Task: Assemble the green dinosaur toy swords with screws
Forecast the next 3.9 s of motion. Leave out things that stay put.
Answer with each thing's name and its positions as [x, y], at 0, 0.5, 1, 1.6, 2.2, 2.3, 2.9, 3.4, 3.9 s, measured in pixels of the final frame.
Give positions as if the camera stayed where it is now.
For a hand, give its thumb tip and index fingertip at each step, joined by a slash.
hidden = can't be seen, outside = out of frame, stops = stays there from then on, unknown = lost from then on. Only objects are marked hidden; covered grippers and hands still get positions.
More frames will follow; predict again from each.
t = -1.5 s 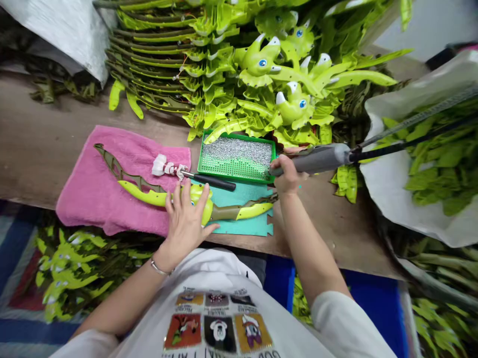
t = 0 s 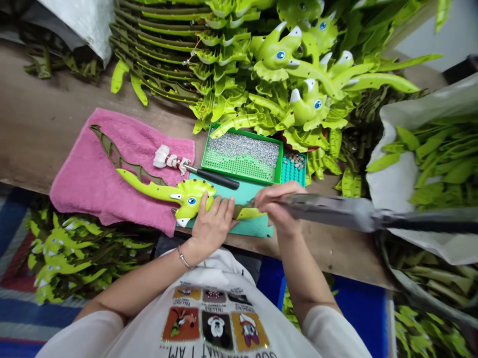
green dinosaur toy sword: [187, 197] [187, 195] [186, 195] [187, 196] [179, 192] [173, 190] stops
gray electric screwdriver: [323, 210] [332, 165] [357, 180] [311, 235] [365, 198] [349, 178] [330, 162] [345, 226] [308, 213]
left hand: [237, 217]/[234, 198] [236, 216]/[234, 198] [241, 216]/[233, 197] [241, 217]/[234, 198] [230, 215]/[228, 197] [225, 211]/[225, 194] [235, 212]/[237, 194] [232, 210]/[245, 203] [232, 213]/[245, 203]
right hand: [266, 202]/[271, 194] [295, 155]/[297, 157] [311, 164]/[301, 175] [261, 220]/[269, 215] [301, 183]/[306, 178] [307, 163]/[303, 170] [290, 155]/[294, 156] [289, 210]/[296, 207] [258, 212]/[267, 212]

